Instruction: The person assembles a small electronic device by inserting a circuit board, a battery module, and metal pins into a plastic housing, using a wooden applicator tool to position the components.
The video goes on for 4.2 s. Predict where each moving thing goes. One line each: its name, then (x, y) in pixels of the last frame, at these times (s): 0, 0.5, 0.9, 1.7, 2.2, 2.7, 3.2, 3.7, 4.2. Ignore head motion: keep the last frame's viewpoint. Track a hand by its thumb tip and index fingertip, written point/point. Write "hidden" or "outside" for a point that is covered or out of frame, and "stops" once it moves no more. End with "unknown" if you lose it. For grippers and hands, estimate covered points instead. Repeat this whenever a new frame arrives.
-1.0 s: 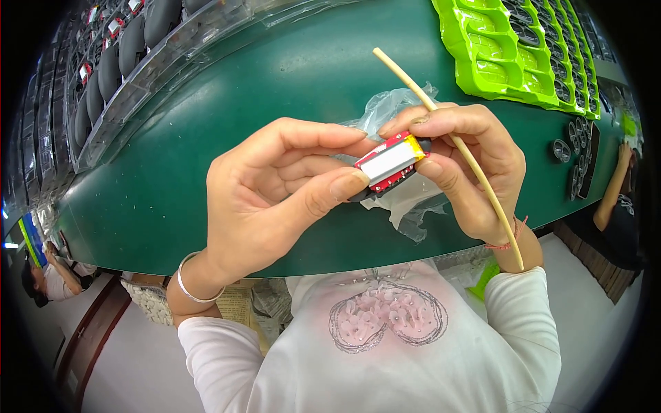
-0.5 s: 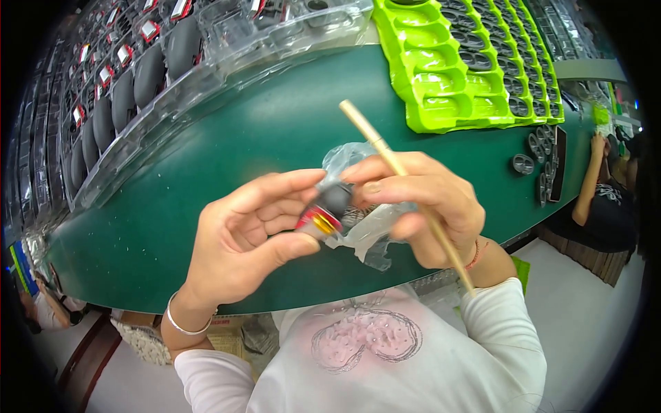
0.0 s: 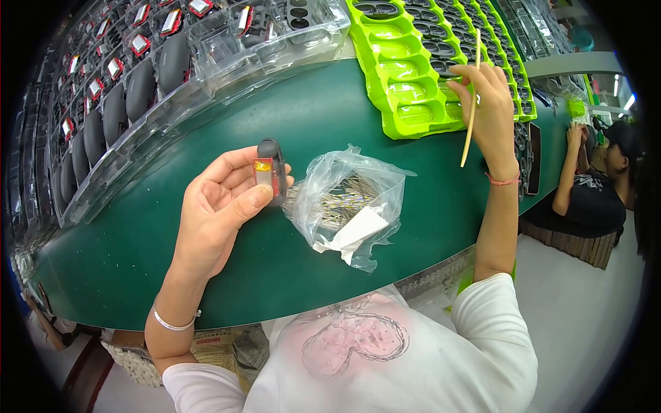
black housing with red circuit board and battery: (270, 172) (258, 198) (297, 240) (314, 249) (277, 238) (246, 236) (258, 240) (236, 227) (254, 211)
wooden applicator stick: (473, 100) (483, 126) (381, 180) (377, 188) (383, 227) (363, 230) (367, 233) (377, 212) (368, 220)
black oval case lid: (447, 68) (433, 95) (338, 182) (344, 199) (338, 251) (309, 222) (318, 226) (308, 220) (329, 234)
left hand: (269, 191)/(271, 153) (259, 225)/(265, 173) (307, 276)/(288, 218) (308, 262)/(302, 230) (307, 258)/(304, 210) (286, 231)/(279, 213) (296, 230)/(290, 222) (279, 217)/(278, 214) (276, 219)/(288, 184)
right hand: (462, 82)/(462, 69) (432, 120)/(438, 101) (336, 204)/(323, 161) (340, 229)/(324, 176) (352, 252)/(301, 232) (327, 235)/(297, 209) (333, 225)/(310, 214) (348, 198)/(308, 207) (346, 246)/(300, 210)

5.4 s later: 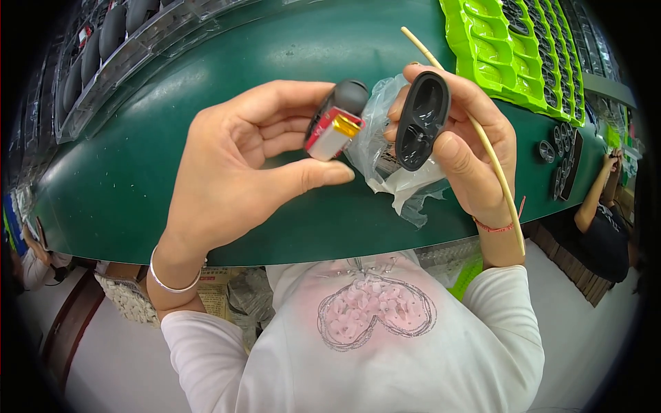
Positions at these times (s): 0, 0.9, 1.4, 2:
black housing with red circuit board and battery: (336, 121) (360, 139) (357, 137) (364, 144)
wooden applicator stick: (482, 134) (478, 139) (478, 143) (475, 154)
black oval case lid: (421, 121) (414, 124) (414, 127) (409, 135)
left hand: (345, 175)/(338, 90) (372, 170)/(362, 110) (375, 183)/(359, 105) (364, 193)/(356, 114)
right hand: (443, 145)/(412, 67) (429, 150)/(408, 71) (427, 149)/(407, 75) (409, 170)/(408, 93)

